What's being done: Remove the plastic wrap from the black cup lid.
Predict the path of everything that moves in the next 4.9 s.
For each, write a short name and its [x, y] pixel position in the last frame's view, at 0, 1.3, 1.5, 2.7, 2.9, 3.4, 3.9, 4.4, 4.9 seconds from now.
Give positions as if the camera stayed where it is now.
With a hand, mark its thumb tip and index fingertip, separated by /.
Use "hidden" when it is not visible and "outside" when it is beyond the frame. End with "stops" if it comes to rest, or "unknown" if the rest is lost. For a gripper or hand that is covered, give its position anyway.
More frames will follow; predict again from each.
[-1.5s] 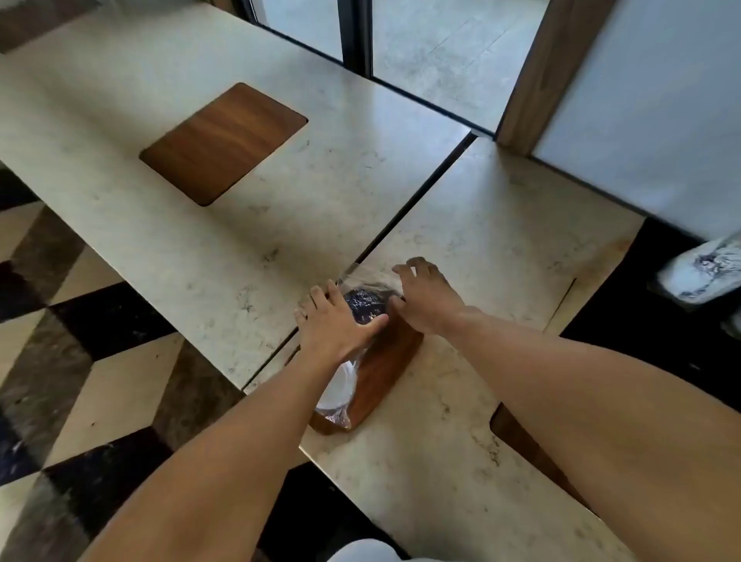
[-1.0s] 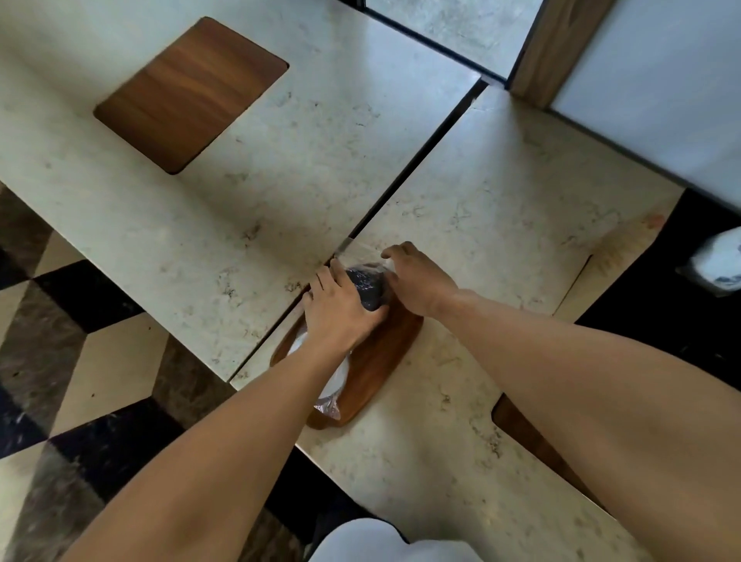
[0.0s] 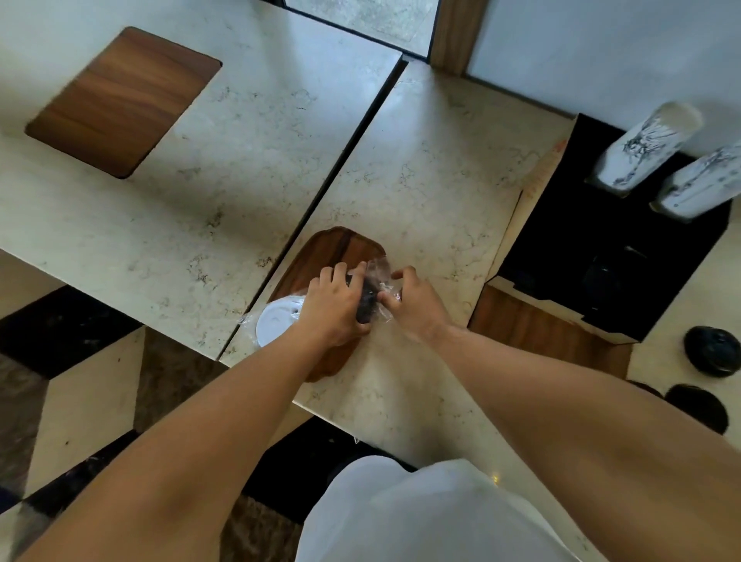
clear plastic wrap: [373, 290] [504, 398] [505, 403] [502, 409] [506, 412] [500, 403] [480, 394] [487, 395] [487, 394]
black cup lid: [364, 298] [487, 399] [487, 401] [483, 403] [483, 403] [477, 394] [505, 402] [511, 402] [517, 407]
white cup lid: [280, 322] [415, 367] [432, 374] stops
left hand: [372, 325]/[358, 264] [481, 425]/[499, 367] [480, 427]/[495, 372] [482, 430]/[495, 369] [482, 430]/[496, 372] [461, 428]/[481, 355] [470, 398]/[472, 378] [479, 394]/[491, 365] [478, 389]/[478, 374]
right hand: [380, 293]/[396, 278] [515, 412]/[530, 402] [511, 414]/[531, 407] [564, 423]/[559, 419] [573, 419]/[573, 416] [548, 429]/[546, 418] [549, 423]/[540, 409] [541, 411]/[530, 421] [547, 412]/[549, 408]

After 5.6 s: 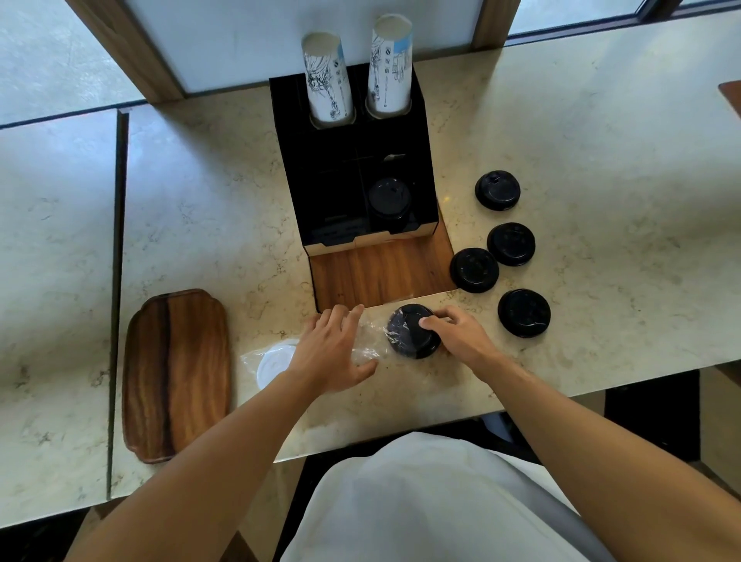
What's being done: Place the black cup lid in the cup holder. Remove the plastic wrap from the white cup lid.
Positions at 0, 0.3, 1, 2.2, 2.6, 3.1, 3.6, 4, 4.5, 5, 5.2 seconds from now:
clear plastic wrap: [364, 344] [373, 329] [370, 294] [367, 289] [367, 288] [367, 288] [367, 288] [365, 287] [347, 292] [345, 321] [355, 324]
black cup lid: [413, 330] [433, 306] [406, 216] [388, 186] stops
white cup lid: [277, 366] [277, 366] [277, 366] [277, 366] [277, 366] [277, 366] [277, 366] [277, 366] [289, 363] [299, 360] [319, 354]
left hand: [377, 360]/[357, 306] [371, 346]/[358, 306] [363, 317]/[344, 284] [362, 310]/[342, 289] [362, 312]/[340, 290] [361, 312]/[341, 288] [361, 313]/[341, 288] [366, 318]/[339, 277] [357, 341]/[310, 288] [323, 389]/[274, 325] [307, 381]/[291, 352]
right hand: [423, 317]/[427, 316] [443, 295]/[448, 290] [417, 216]/[422, 216] [401, 193]/[405, 205] [401, 196]/[404, 209] [402, 192]/[405, 208] [402, 190]/[408, 202] [407, 189]/[411, 207] [393, 267]/[382, 270] [401, 302]/[394, 297] [410, 306]/[401, 301]

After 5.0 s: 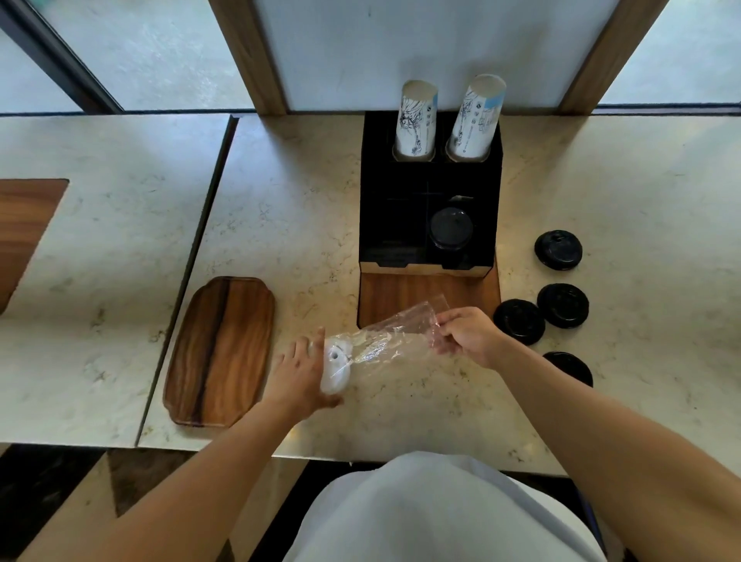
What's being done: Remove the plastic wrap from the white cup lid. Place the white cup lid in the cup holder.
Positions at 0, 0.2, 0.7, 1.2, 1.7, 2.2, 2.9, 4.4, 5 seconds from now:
clear plastic wrap: [382, 341] [391, 345] [399, 354] [400, 358] [366, 362] [297, 373] [297, 373] [298, 334] [293, 331]
white cup lid: [333, 365] [352, 364] [368, 367] [369, 365] [390, 354] [389, 359] [390, 358] [411, 344] [407, 334]
left hand: [346, 400]/[317, 327] [333, 388]/[325, 356] [380, 412]/[353, 318] [366, 401]/[353, 337] [350, 366]/[358, 339] [348, 357]/[358, 323] [353, 364]/[351, 335] [290, 341]/[269, 348] [349, 321]/[329, 307]
right hand: [440, 335]/[433, 329] [447, 342]/[439, 334] [443, 356]/[436, 347] [445, 355]/[434, 348] [440, 351]/[429, 337] [414, 345]/[409, 345] [393, 358]/[402, 346] [425, 332]/[433, 321] [423, 321]/[430, 312]

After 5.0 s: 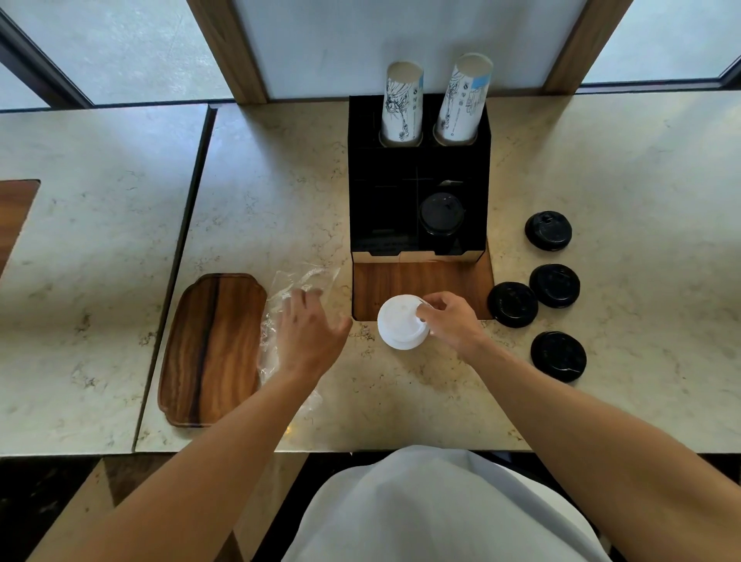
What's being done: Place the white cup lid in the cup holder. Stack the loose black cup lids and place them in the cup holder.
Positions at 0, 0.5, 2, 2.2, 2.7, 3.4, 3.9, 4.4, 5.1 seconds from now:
white cup lid: [403, 322] [396, 290] [385, 230] stops
black cup lid: [558, 356] [558, 356] [558, 356] [558, 356] [558, 356] [558, 356] [550, 355] [543, 353] [477, 334]
left hand: [345, 312]/[323, 300] [368, 281]/[372, 292] [370, 235]/[365, 232] [370, 233]/[364, 227] [365, 230]/[363, 226] [383, 257]/[388, 255] [467, 309]/[472, 306] [506, 344]/[515, 344] [489, 319]/[492, 315]
right hand: [418, 308]/[424, 298] [414, 273]/[426, 262] [399, 225]/[402, 232] [398, 224]/[402, 230] [396, 220]/[403, 222] [434, 256]/[438, 254] [530, 329]/[535, 324] [537, 371]/[582, 335] [493, 338]/[513, 296]

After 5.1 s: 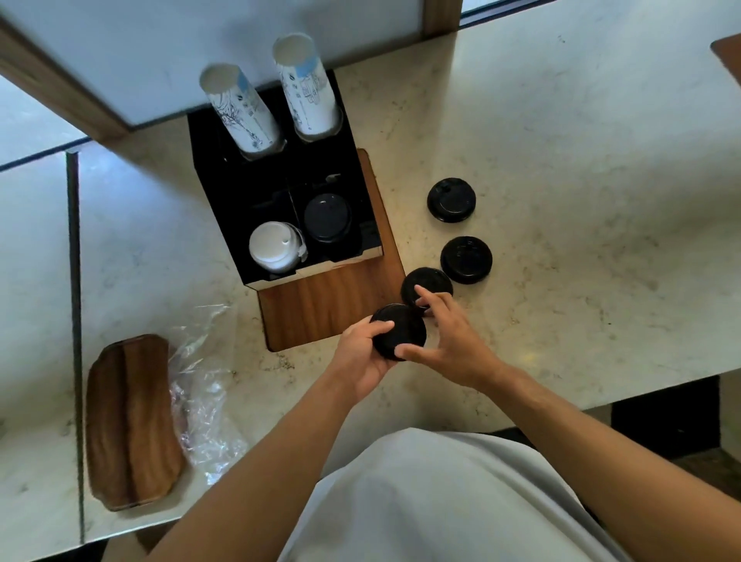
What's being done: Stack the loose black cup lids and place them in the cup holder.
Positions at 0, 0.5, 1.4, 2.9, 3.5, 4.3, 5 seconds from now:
black cup lid: [398, 331] [372, 316] hidden hidden hidden hidden hidden
black cup lid: [426, 289] [424, 291] [373, 306] hidden hidden hidden hidden
black cup lid: [465, 260] [465, 260] [465, 260] [400, 284] [400, 286] [393, 285] hidden
black cup lid: [452, 199] [452, 199] [452, 199] [452, 199] [452, 199] [433, 211] [373, 308]
left hand: [392, 323]/[399, 315] [361, 303]/[370, 299] [355, 284]/[374, 290] [375, 256]/[404, 267] [383, 267]/[396, 274] [378, 265]/[392, 269] [365, 296]/[373, 294]
right hand: [397, 346]/[415, 289] [430, 288]/[437, 266] [386, 291]/[393, 287] [414, 273]/[427, 275] [434, 231]/[437, 236] [446, 208]/[451, 211] [385, 292]/[397, 291]

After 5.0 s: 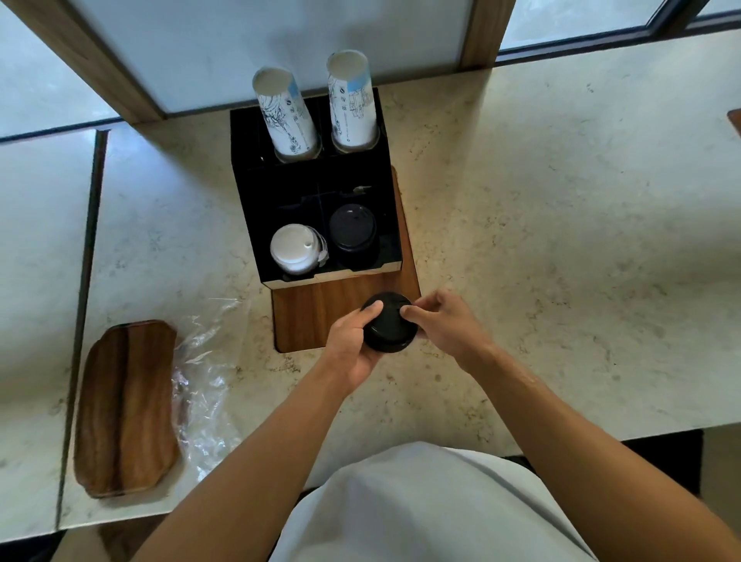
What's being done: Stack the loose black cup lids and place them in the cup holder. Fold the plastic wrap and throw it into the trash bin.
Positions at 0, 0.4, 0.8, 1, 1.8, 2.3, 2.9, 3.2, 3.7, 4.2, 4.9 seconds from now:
black cup lid: [389, 321] [375, 318] [370, 310] [368, 309] [353, 266] [346, 225] stops
left hand: [384, 308]/[390, 307] [367, 304]/[374, 302] [362, 310]/[360, 303] [359, 309]/[360, 301] [334, 260]/[330, 255] [317, 222]/[323, 219] [323, 215]/[326, 214] [325, 213]/[329, 213] [312, 215]/[315, 217] [255, 284]/[255, 281] [173, 396]/[160, 395]
right hand: [403, 307]/[414, 307] [390, 308]/[398, 294] [384, 300]/[392, 289] [382, 296]/[391, 290] [364, 248]/[366, 235] [367, 212]/[372, 206] [371, 210]/[372, 208] [368, 208]/[373, 204] [377, 211]/[381, 201] [339, 273]/[338, 277] [239, 375]/[240, 377]

